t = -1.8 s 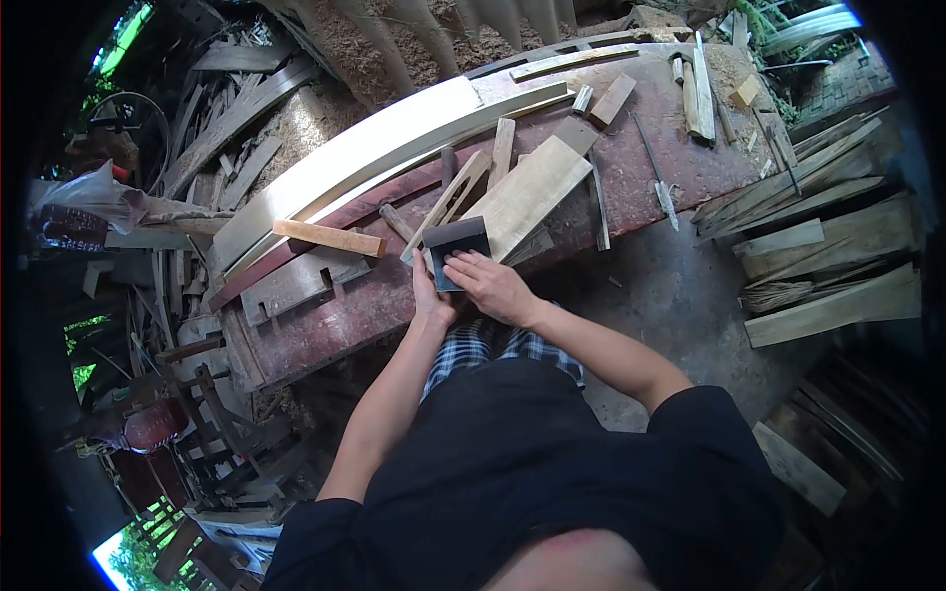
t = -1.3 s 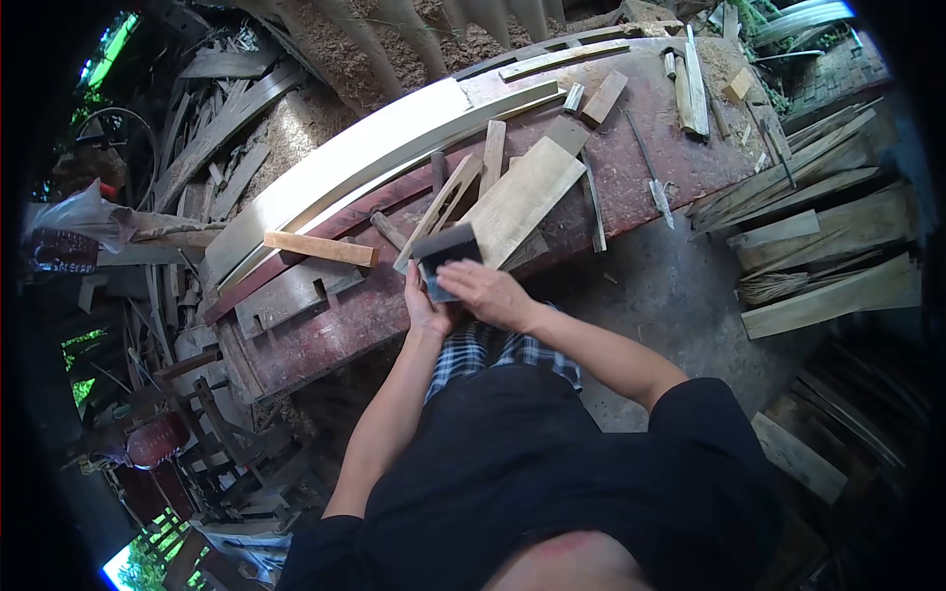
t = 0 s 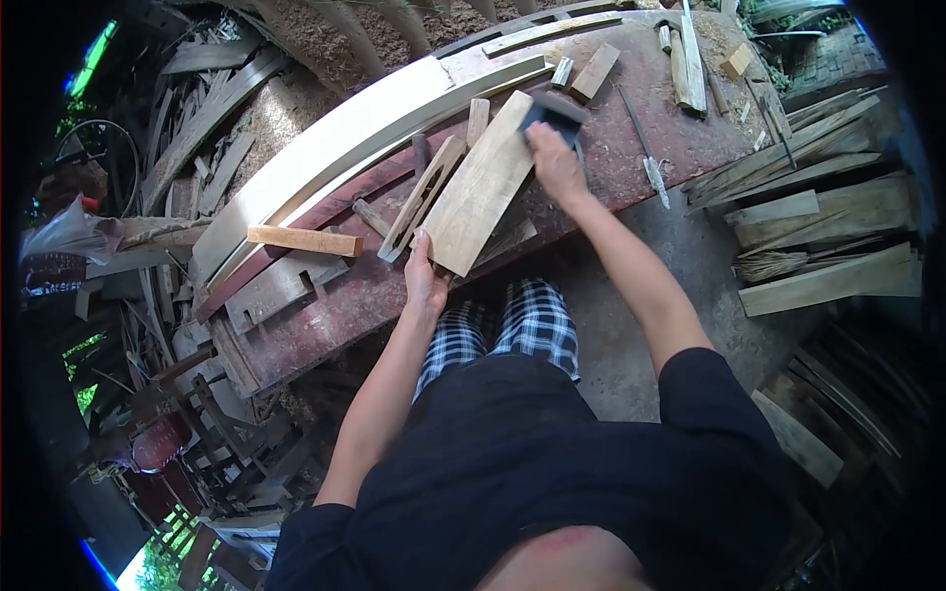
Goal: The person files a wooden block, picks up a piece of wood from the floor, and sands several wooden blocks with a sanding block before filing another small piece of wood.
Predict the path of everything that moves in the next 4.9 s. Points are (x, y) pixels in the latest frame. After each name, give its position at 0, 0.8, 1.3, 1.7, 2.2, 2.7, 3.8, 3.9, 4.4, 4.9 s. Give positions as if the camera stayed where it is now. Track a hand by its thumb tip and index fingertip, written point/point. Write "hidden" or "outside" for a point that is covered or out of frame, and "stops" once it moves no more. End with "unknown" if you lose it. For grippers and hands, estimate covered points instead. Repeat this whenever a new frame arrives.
dark curled sandpaper: (553, 121) (468, 220) (431, 229) (433, 241) (469, 232) (476, 179) (623, 128) (622, 122) (479, 209) (510, 136)
wide pale wooden plank: (485, 185) (495, 180) (489, 173) (488, 175) (490, 172) (488, 176) (496, 159) (500, 162) (514, 160) (510, 160)
left hand: (421, 232)/(431, 231) (421, 241)/(433, 239) (385, 252)/(433, 234) (388, 249)/(434, 233) (431, 238)/(437, 236) (431, 236)/(438, 237) (464, 242)/(454, 195) (467, 249)/(454, 204) (464, 256)/(454, 221) (466, 243)/(456, 204)
right hand: (535, 147)/(529, 128) (486, 244)/(465, 228) (452, 255)/(429, 244) (453, 270)/(428, 258) (488, 255)/(464, 239) (489, 205)/(470, 191) (614, 135)/(616, 136) (609, 132)/(613, 122) (484, 243)/(461, 221) (514, 169)/(497, 152)

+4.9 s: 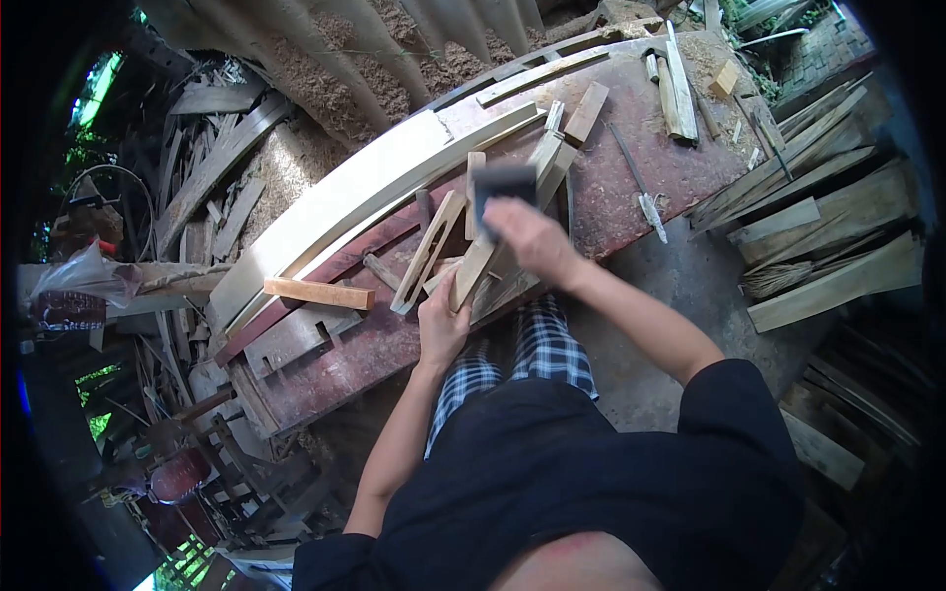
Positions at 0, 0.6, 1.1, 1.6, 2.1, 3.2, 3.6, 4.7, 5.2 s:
dark curled sandpaper: (504, 197) (574, 123) (565, 131) (537, 170) (578, 132) (544, 141) (538, 155) (596, 205) (578, 209)
wide pale wooden plank: (506, 219) (506, 214) (501, 225) (494, 237) (499, 209) (488, 239) (492, 242) (391, 206) (393, 206)
left hand: (469, 300)/(458, 264) (470, 300)/(458, 264) (475, 303)/(461, 277) (473, 301)/(463, 277) (467, 278)/(455, 258) (455, 299)/(455, 293) (455, 299)/(456, 293) (339, 258)/(344, 255) (499, 272)/(449, 228)
right hand: (510, 228)/(493, 213) (558, 141)/(555, 125) (548, 154)/(544, 138) (526, 205)/(516, 186) (567, 146)/(569, 140) (522, 164)/(517, 150) (525, 180)/(521, 164) (590, 215)/(590, 212) (572, 220)/(572, 213)

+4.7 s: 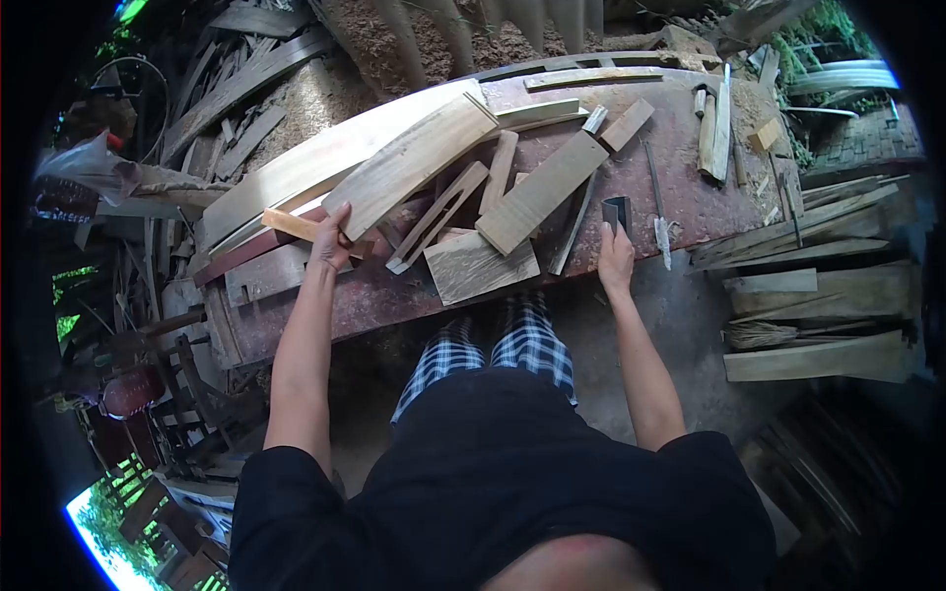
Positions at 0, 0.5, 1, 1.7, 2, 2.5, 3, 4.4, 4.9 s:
dark curled sandpaper: (616, 214) (598, 213) (555, 196) (557, 262) (545, 221) (519, 215) (552, 246) (528, 191) (514, 203)
olive-brown wooden plank: (541, 192) (541, 192) (503, 216) (510, 213) (497, 196) (406, 184) (355, 242) (457, 241) (464, 241)
short grey weathered wood block: (480, 266) (480, 266) (480, 266) (480, 266) (480, 266) (480, 266) (474, 271) (611, 199) (611, 199)
thin grey wooden stick: (573, 225) (573, 225) (573, 225) (573, 225) (573, 225) (558, 196) (564, 232) stops
left hand: (347, 201)/(352, 199) (506, 254)/(467, 198) (489, 256)/(454, 179) (458, 219)/(455, 213) (433, 213)/(432, 207) (330, 241)/(336, 232) (296, 307)/(303, 296) (405, 241)/(405, 233) (387, 231)/(411, 231)
right hand: (609, 222)/(608, 220) (589, 222)/(590, 216) (535, 217)/(537, 197) (556, 267)/(548, 267) (545, 225)/(537, 228) (512, 251)/(511, 237) (526, 242)/(539, 226) (507, 200)/(514, 197) (493, 230)/(494, 215)

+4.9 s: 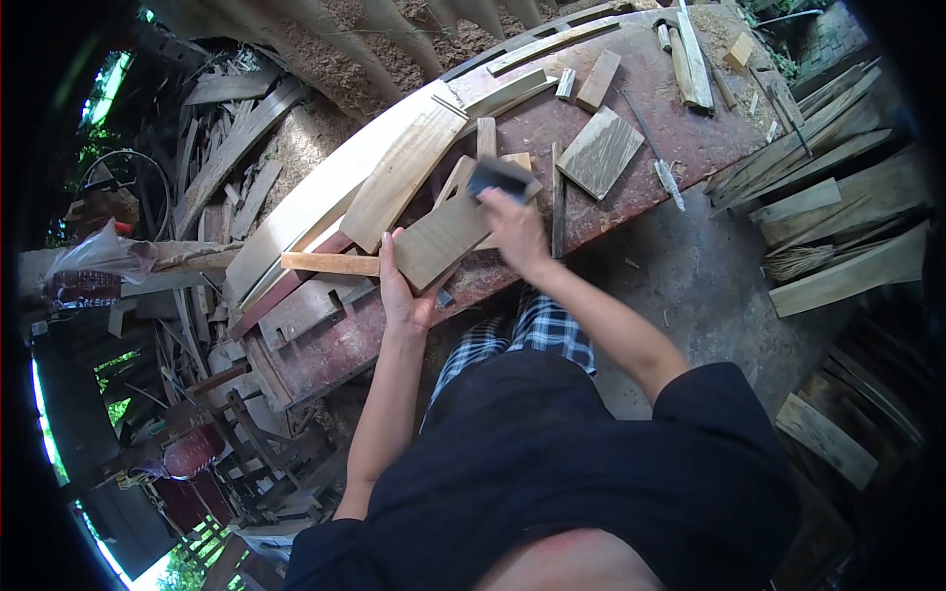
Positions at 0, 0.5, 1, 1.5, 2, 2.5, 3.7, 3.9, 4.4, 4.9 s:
dark curled sandpaper: (500, 180) (446, 227) (439, 229) (493, 182) (523, 155) (506, 165) (527, 180) (423, 244) (453, 184) (501, 151)
left hand: (382, 237)/(408, 232) (379, 253)/(405, 245) (372, 260)/(402, 245) (401, 259)/(421, 258) (443, 267)/(428, 234) (444, 276)/(432, 239) (413, 259)/(412, 246) (378, 256)/(403, 247) (424, 272)/(415, 255) (428, 272)/(416, 257)
right hand: (487, 211)/(485, 198) (467, 246)/(454, 234) (463, 262)/(436, 247) (494, 214)/(480, 200) (508, 174)/(514, 166) (497, 193)/(496, 182) (507, 193)/(514, 183) (445, 278)/(420, 260) (469, 219)/(449, 204) (498, 173)/(492, 163)

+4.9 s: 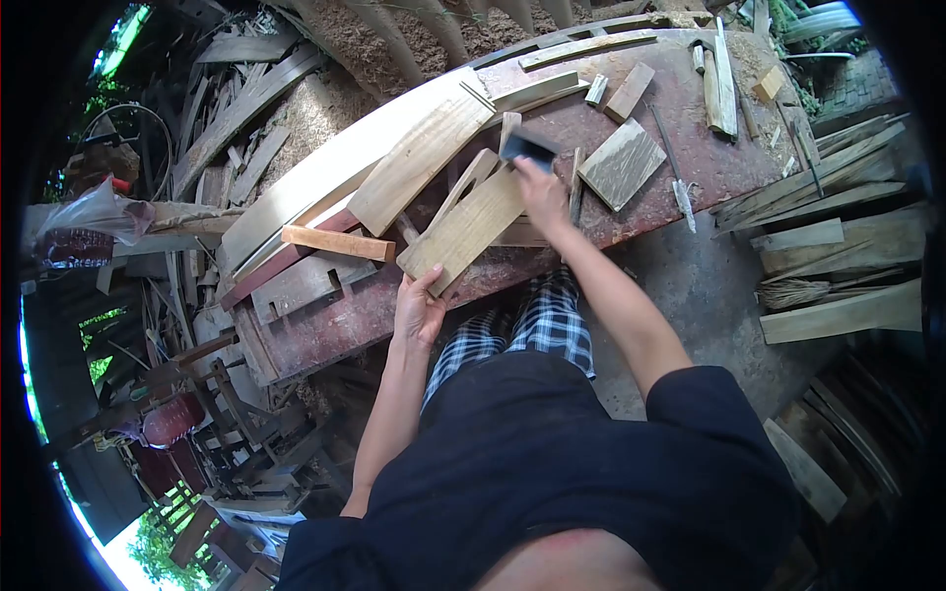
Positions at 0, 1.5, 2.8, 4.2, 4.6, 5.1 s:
dark curled sandpaper: (528, 151) (566, 162) (524, 167) (522, 132) (481, 174) (524, 173)
olive-brown wooden plank: (467, 228) (478, 237) (471, 197) (489, 172) (435, 213) (449, 221)
left hand: (441, 266)/(429, 248) (432, 273)/(434, 266) (455, 221)/(418, 170) (472, 190)/(449, 135) (411, 240)/(397, 207) (415, 251)/(407, 242)
right hand: (522, 173)/(517, 161) (556, 170)/(561, 171) (530, 181)/(529, 179) (519, 151)/(522, 141) (476, 203)/(473, 191) (512, 190)/(513, 175)

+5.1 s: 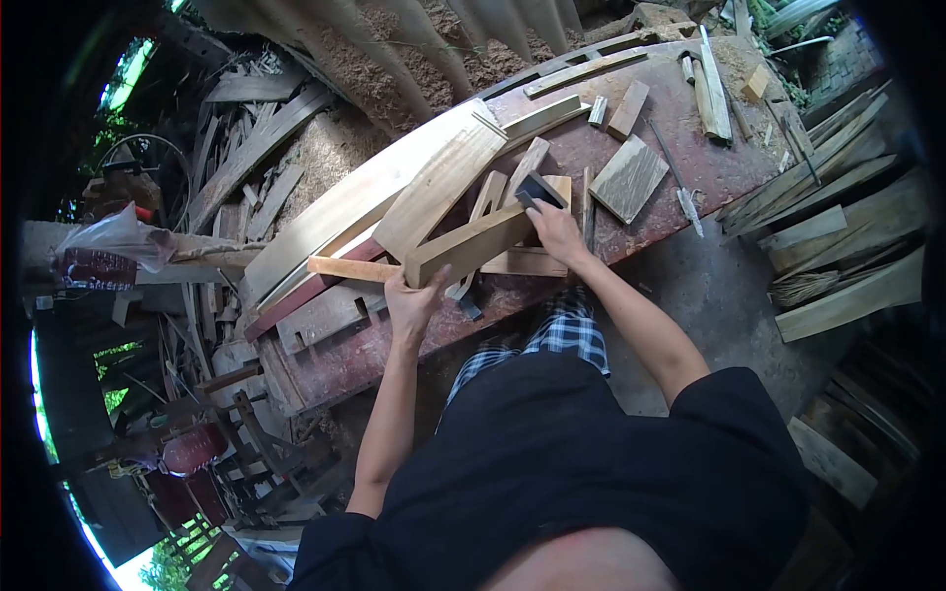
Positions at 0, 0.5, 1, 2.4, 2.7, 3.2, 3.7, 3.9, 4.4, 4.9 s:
dark curled sandpaper: (540, 194) (546, 163) (579, 215) (633, 194) (647, 200) (660, 153) stops
olive-brown wooden plank: (473, 244) (460, 238) (486, 232) (509, 232) (531, 164) stops
thin grey wooden stick: (588, 217) (588, 217) (588, 217) (588, 217) (588, 217) (588, 217) (584, 223) (580, 222) (507, 269) (461, 289)
left hand: (446, 270)/(438, 262) (391, 289)/(398, 281) (435, 276)/(444, 273) (462, 270)/(467, 267) (505, 181)/(483, 168) (500, 213)/(480, 189) (491, 289)/(476, 273) (473, 300)/(460, 285) (476, 328)/(475, 313) (466, 329)/(470, 315)
right hand: (531, 209)/(530, 197) (552, 172)/(540, 169) (582, 242)/(581, 229) (630, 202)/(629, 200) (643, 210)/(641, 207) (643, 148)/(657, 130) (579, 243)/(594, 234) (578, 240)/(585, 239) (508, 293)/(506, 286) (462, 321)/(462, 320)

